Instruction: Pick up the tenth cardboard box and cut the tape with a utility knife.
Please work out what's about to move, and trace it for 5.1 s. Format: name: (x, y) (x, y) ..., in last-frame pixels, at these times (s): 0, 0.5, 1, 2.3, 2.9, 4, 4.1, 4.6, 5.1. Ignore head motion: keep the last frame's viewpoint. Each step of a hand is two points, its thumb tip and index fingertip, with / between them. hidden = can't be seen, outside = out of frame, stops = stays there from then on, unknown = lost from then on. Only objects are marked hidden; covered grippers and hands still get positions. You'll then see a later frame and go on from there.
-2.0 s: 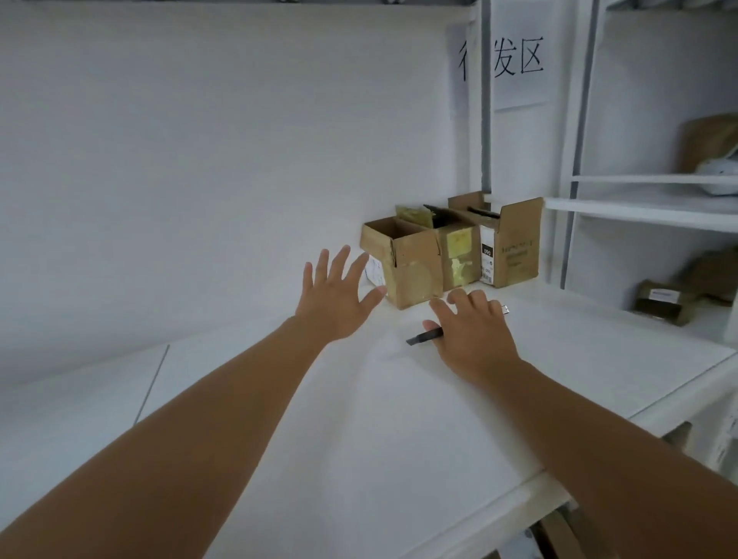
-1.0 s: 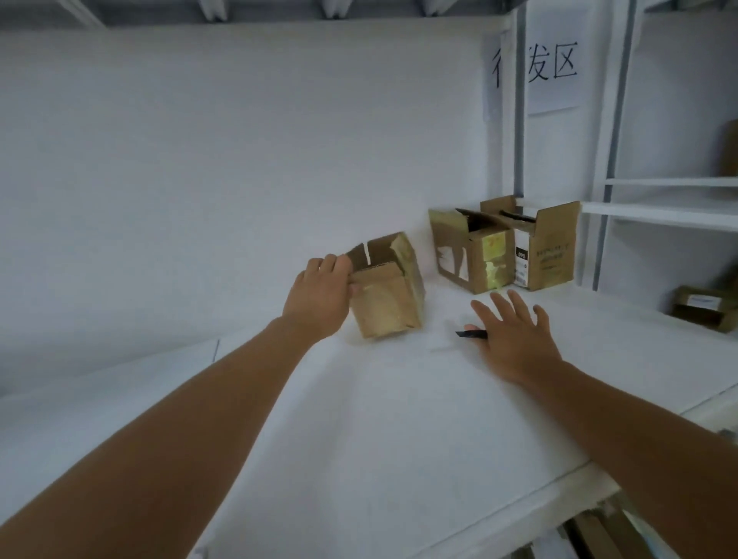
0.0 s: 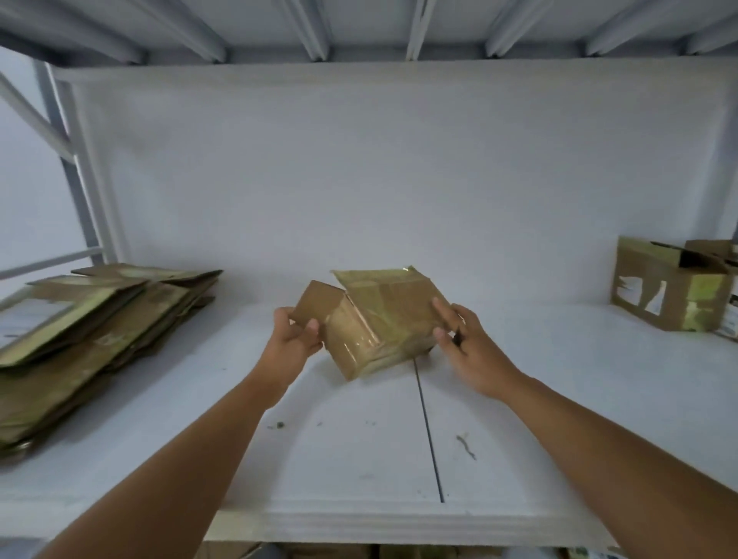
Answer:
small taped cardboard box: (381, 319) (395, 333) (395, 342) (352, 334) (345, 342) stops
black utility knife: (457, 338) (457, 331) hidden (420, 346) (417, 348) (420, 346) (419, 348) (417, 353) (418, 359)
left hand: (315, 321)/(308, 322) (352, 327)/(345, 292) (357, 368)/(343, 300) (364, 340)/(362, 314) (369, 342)/(345, 330) (386, 354)/(376, 321) (384, 351)/(376, 322) (376, 344)/(375, 314) (373, 343)/(374, 319)
right hand: (437, 331)/(434, 299) (442, 319)/(440, 297) (441, 325)/(442, 295) (411, 351)/(410, 340) (418, 352)/(415, 350) (415, 349)/(407, 331) (414, 351)/(406, 332) (413, 354)/(402, 335) (417, 358)/(405, 349)

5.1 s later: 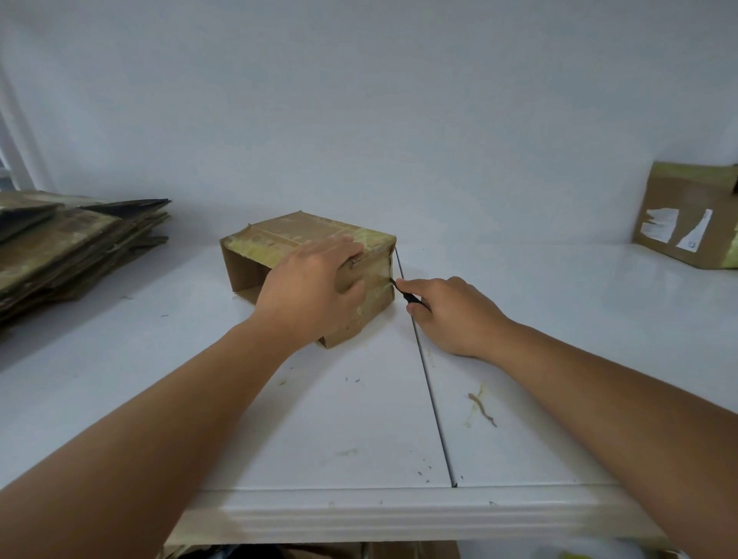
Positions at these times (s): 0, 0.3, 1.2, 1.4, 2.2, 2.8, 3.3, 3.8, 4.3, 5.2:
small taped cardboard box: (312, 272) (313, 272) (310, 262) (309, 260) (329, 264) stops
black utility knife: (414, 300) (413, 299) (429, 278) (425, 280) (438, 260) (406, 288) (400, 294) (404, 289) (404, 291) (399, 287)
left hand: (357, 278)/(358, 248) (357, 279)/(359, 244) (298, 272)/(325, 234) (310, 278)/(327, 239) (273, 265)/(296, 238) (355, 287)/(334, 241) (353, 308)/(336, 242) (343, 263)/(341, 241) (332, 247)/(343, 238) (328, 245)/(342, 240)
right hand: (412, 298)/(397, 288) (411, 298)/(392, 284) (426, 281)/(415, 257) (424, 284)/(411, 262) (434, 263)/(425, 239) (402, 293)/(384, 265) (399, 300)/(377, 273) (405, 293)/(381, 271) (405, 295)/(386, 282) (403, 289)/(377, 270)

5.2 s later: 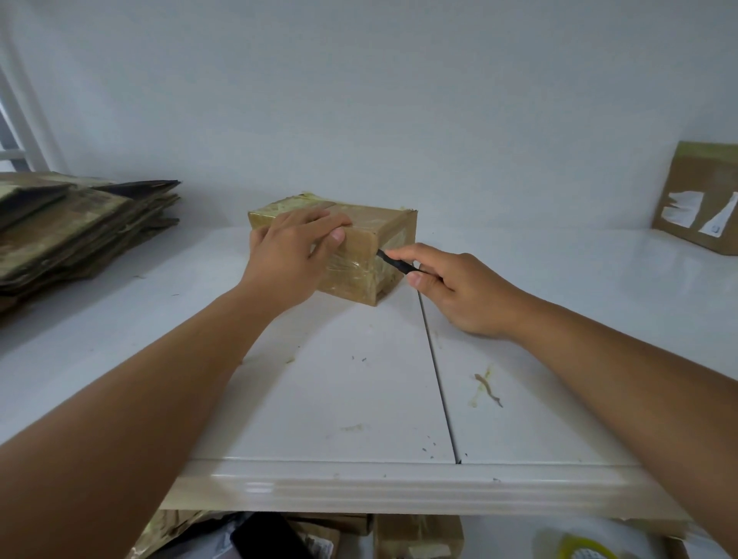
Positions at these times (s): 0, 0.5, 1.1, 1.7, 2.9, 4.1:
black utility knife: (407, 269) (405, 268) (405, 269) (401, 272) (399, 283) (424, 283)
right hand: (412, 270)/(385, 251) (409, 270)/(387, 257) (406, 272)/(388, 262) (399, 272)/(378, 258) (397, 284)/(381, 274) (425, 282)/(404, 274)

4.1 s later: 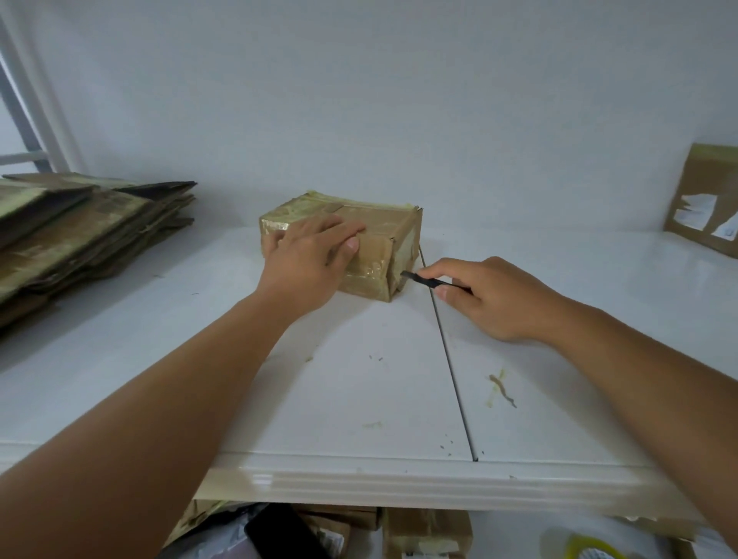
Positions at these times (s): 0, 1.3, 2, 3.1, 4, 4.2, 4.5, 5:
small taped cardboard box: (344, 243) (376, 247) (406, 249) stops
black utility knife: (438, 285) (436, 276) (416, 289) (402, 279) (400, 277) (402, 276) (408, 274) (427, 269)
left hand: (349, 234)/(363, 222) (315, 284)/(323, 214) (351, 291)/(359, 222) (376, 294)/(371, 223) (372, 289)/(372, 224) (373, 288)/(373, 224) (369, 289)/(373, 225) (353, 286)/(362, 225)
right hand: (439, 284)/(419, 276) (432, 281)/(432, 281) (412, 292)/(411, 286) (417, 288)/(421, 286) (429, 286)/(425, 290) (430, 283)/(428, 288) (427, 279)/(433, 288) (443, 270)/(448, 276)

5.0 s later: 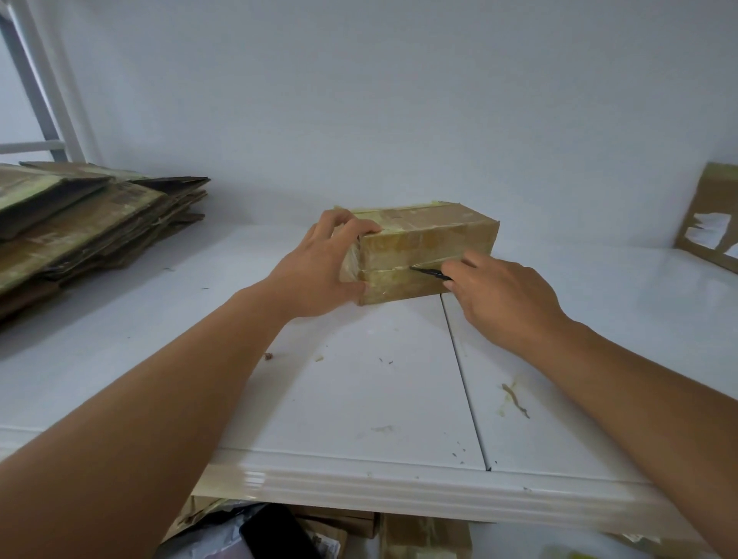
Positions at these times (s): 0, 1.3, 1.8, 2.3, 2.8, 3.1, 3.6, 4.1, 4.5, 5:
small taped cardboard box: (415, 250) (379, 248) (371, 242) (344, 241) (343, 239) (340, 240) (340, 239) (363, 241) (355, 252) (349, 255)
black utility knife: (439, 274) (432, 275) (449, 271) (480, 266) (446, 276) (443, 288) (441, 283) (449, 281) (452, 284) (444, 290)
left hand: (363, 288)/(376, 227) (375, 280)/(385, 211) (368, 286)/(388, 221) (356, 276)/(360, 218) (363, 259)/(348, 222) (364, 260)/(353, 220) (358, 269)/(350, 220) (380, 276)/(370, 224) (353, 244)/(363, 219) (374, 261)/(361, 235)
right hand: (455, 276)/(460, 283) (462, 288)/(457, 290) (478, 278)/(469, 277) (508, 276)/(496, 277) (444, 277)/(447, 282) (437, 288)/(439, 293) (438, 284)/(439, 288) (449, 282)/(448, 295) (459, 282)/(466, 304) (451, 287)/(457, 314)

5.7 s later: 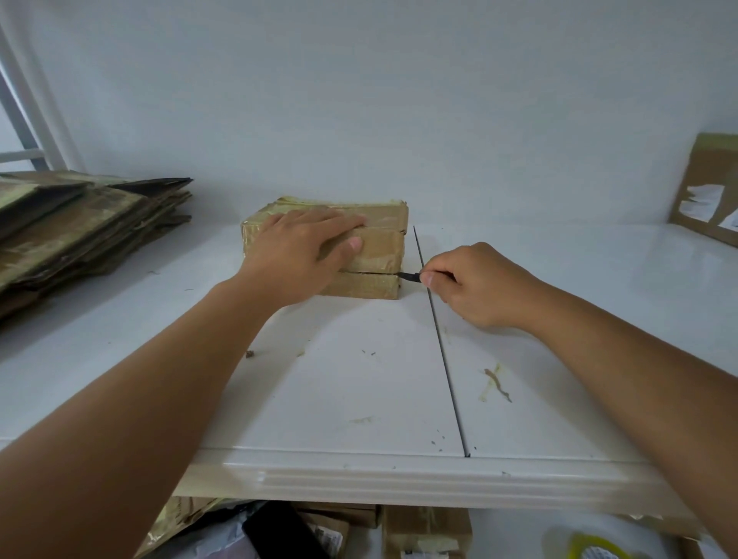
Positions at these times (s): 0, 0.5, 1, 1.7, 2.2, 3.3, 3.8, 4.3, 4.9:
small taped cardboard box: (330, 247) (335, 246) (351, 254) (378, 249) (381, 248) (375, 247) (375, 247) (375, 248) (358, 244)
black utility knife: (419, 278) (429, 273) (428, 270) (420, 268) (428, 268) (413, 283) (402, 283) (392, 286) (442, 260)
left hand: (356, 234)/(362, 216) (313, 227)/(322, 195) (335, 221)/(317, 215) (363, 253)/(367, 224) (360, 252)/(369, 221) (359, 247)/(371, 220) (359, 244)/(374, 219) (358, 243)/(371, 219) (329, 268)/(342, 226)
right hand: (428, 271)/(440, 300) (437, 270)/(435, 289) (436, 267)/(443, 293) (427, 263)/(436, 287) (434, 263)/(452, 288) (419, 279)/(426, 304) (406, 279)/(422, 304) (398, 280)/(401, 301) (431, 270)/(440, 274)

